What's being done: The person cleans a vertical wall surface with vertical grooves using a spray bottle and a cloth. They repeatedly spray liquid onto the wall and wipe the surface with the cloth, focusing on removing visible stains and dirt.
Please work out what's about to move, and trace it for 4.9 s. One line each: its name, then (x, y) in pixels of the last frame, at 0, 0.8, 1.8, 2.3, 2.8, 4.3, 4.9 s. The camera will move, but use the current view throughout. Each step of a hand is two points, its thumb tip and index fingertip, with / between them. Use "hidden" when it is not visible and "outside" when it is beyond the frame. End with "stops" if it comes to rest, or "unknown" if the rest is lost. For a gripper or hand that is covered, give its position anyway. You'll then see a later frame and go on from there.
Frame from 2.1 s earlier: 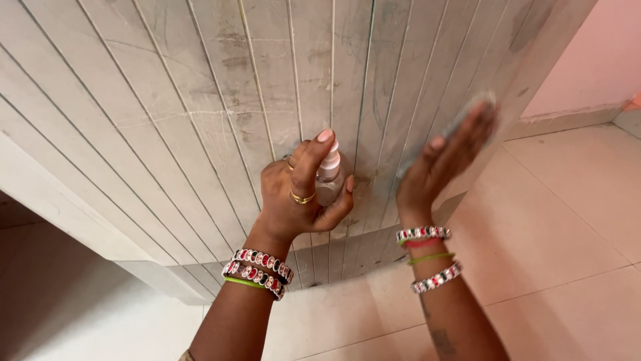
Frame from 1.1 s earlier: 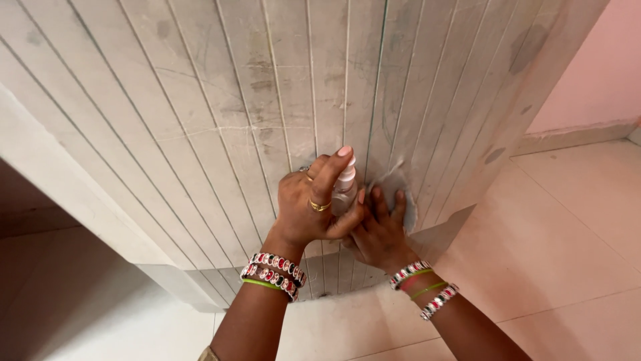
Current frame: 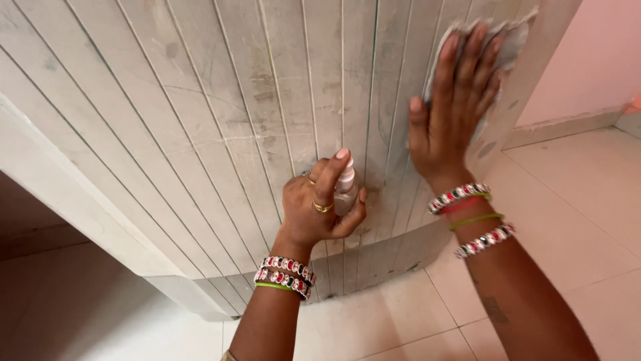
small clear spray bottle: (345, 193) (180, 196) (176, 201) (158, 231) (114, 242) (108, 292) (100, 305)
gray cleaning cloth: (479, 70) (424, 49) (352, 63) (292, 215) (213, 124) (176, 157) (127, 228)
left hand: (359, 188)/(342, 149) (209, 188)/(139, 152) (202, 188)/(125, 165) (184, 218)/(122, 189) (142, 228)/(64, 204) (129, 275)/(71, 253) (122, 291)/(65, 273)
right hand: (407, 114)/(436, 63) (394, 49)/outside (286, 107)/(302, 41) (273, 246)/(245, 227) (159, 195)/(140, 135) (156, 224)/(105, 192) (120, 263)/(84, 244)

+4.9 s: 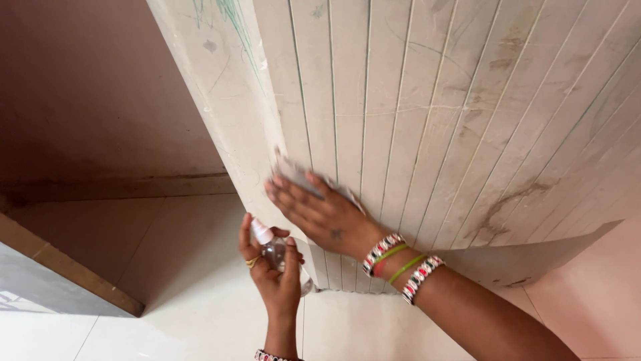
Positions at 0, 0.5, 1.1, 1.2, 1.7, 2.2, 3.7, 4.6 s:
small clear spray bottle: (275, 251) (292, 253) (305, 252) (310, 253) (325, 247) (332, 247) (450, 185) (453, 183)
gray cleaning cloth: (306, 185) (459, 104) (364, 225) (389, 224) (454, 92) (439, 190) (524, 214) outside
left hand: (292, 242)/(250, 216) (309, 242)/(263, 214) (320, 245)/(279, 213) (323, 245)/(285, 212) (340, 244)/(309, 207) (345, 244)/(317, 206) (459, 175)/(457, 130) (460, 173)/(459, 135)
right hand: (295, 216)/(271, 192) (387, 167)/(387, 113) (345, 258)/(323, 235) (369, 256)/(349, 231) (372, 163)/(380, 102) (410, 235)/(397, 202) (479, 258)/(472, 224) outside

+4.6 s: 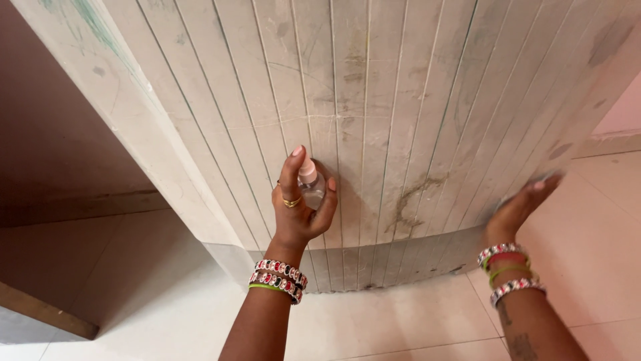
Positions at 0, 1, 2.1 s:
gray cleaning cloth: (521, 196) (391, 190) (520, 269)
right hand: (541, 182)/(559, 173) (360, 223)/(358, 196) (551, 266)/(546, 250)

